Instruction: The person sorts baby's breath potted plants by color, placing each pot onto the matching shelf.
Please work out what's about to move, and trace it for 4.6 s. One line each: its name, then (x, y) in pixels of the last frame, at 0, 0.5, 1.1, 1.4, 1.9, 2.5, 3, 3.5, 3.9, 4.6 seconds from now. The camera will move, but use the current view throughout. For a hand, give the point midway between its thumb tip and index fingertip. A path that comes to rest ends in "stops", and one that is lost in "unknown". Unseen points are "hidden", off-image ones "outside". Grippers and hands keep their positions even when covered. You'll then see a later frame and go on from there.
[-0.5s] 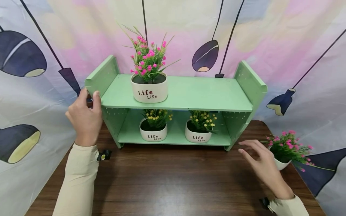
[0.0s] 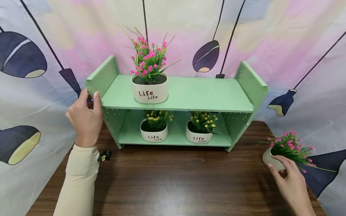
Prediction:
white pot with pink flowers: (281, 154) (281, 154) (279, 155) (274, 157) (261, 159) (244, 160) (232, 159) (231, 158) (231, 158) (222, 156)
right hand: (267, 160) (269, 163) (267, 164) (262, 166) (251, 171) (233, 176) (223, 179) (246, 166) (242, 165) (228, 170)

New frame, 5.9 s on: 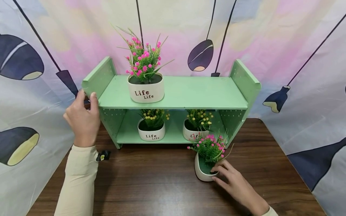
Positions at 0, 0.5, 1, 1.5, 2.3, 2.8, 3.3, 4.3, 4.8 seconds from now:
white pot with pink flowers: (208, 161) (208, 161) (206, 161) (206, 162) (203, 168) (204, 168) (212, 148) (225, 90) (213, 82)
right hand: (208, 177) (209, 178) (207, 177) (213, 164) (206, 176) (207, 175) (217, 160) (228, 103) (217, 90)

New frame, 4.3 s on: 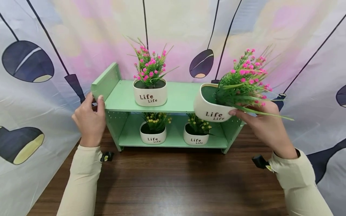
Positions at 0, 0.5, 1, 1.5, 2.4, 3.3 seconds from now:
white pot with pink flowers: (224, 95) (213, 87) (207, 85) stops
right hand: (227, 107) (217, 95) (211, 91) (210, 89) (211, 91) (210, 92)

